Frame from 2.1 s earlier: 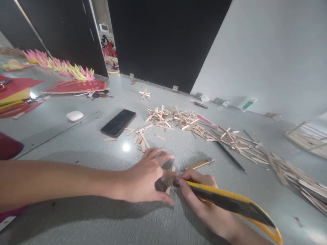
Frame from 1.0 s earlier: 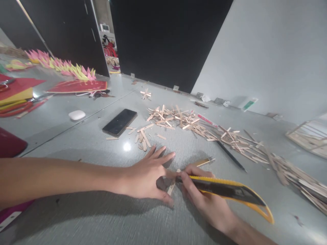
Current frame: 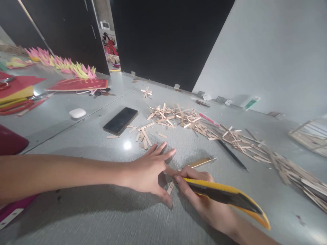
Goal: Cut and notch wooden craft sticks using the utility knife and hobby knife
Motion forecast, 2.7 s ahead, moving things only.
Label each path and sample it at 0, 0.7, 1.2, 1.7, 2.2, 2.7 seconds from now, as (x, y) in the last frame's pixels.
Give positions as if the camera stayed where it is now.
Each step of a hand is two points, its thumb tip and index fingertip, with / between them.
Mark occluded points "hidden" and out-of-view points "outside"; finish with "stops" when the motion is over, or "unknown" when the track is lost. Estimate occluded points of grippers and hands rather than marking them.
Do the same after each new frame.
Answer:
yellow utility knife: (225, 195) (221, 193) (221, 188) (220, 194) stops

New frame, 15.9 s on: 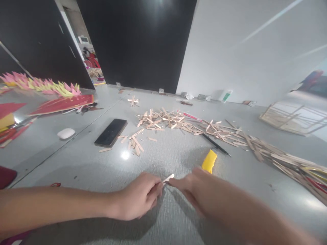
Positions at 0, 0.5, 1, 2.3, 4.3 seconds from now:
wooden craft stick: (167, 180) (166, 178) (167, 177) (164, 170) (160, 164)
gold-handled hobby knife: hidden (168, 186) hidden (166, 174) (169, 166)
left hand: (164, 189)/(155, 200) (167, 188)/(155, 199) (167, 185)/(155, 201) (164, 176)/(157, 185) (161, 165)/(157, 175)

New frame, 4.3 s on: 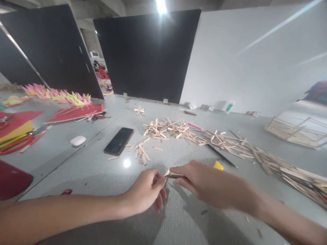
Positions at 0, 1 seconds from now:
wooden craft stick: (167, 174) (188, 184)
left hand: (168, 175)/(164, 185) (168, 196)/(181, 188)
right hand: (180, 177)/(174, 180) (181, 186)/(172, 178)

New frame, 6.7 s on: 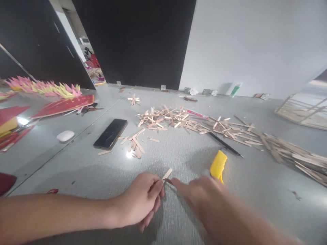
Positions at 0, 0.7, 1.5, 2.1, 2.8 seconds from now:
left hand: (168, 182)/(162, 199) (168, 183)/(161, 198) (168, 181)/(161, 197) (169, 182)/(159, 195) (169, 182)/(158, 190)
right hand: (203, 205)/(176, 186) (198, 195)/(182, 202) (197, 205)/(173, 192) (198, 192)/(187, 197) (193, 192)/(180, 197)

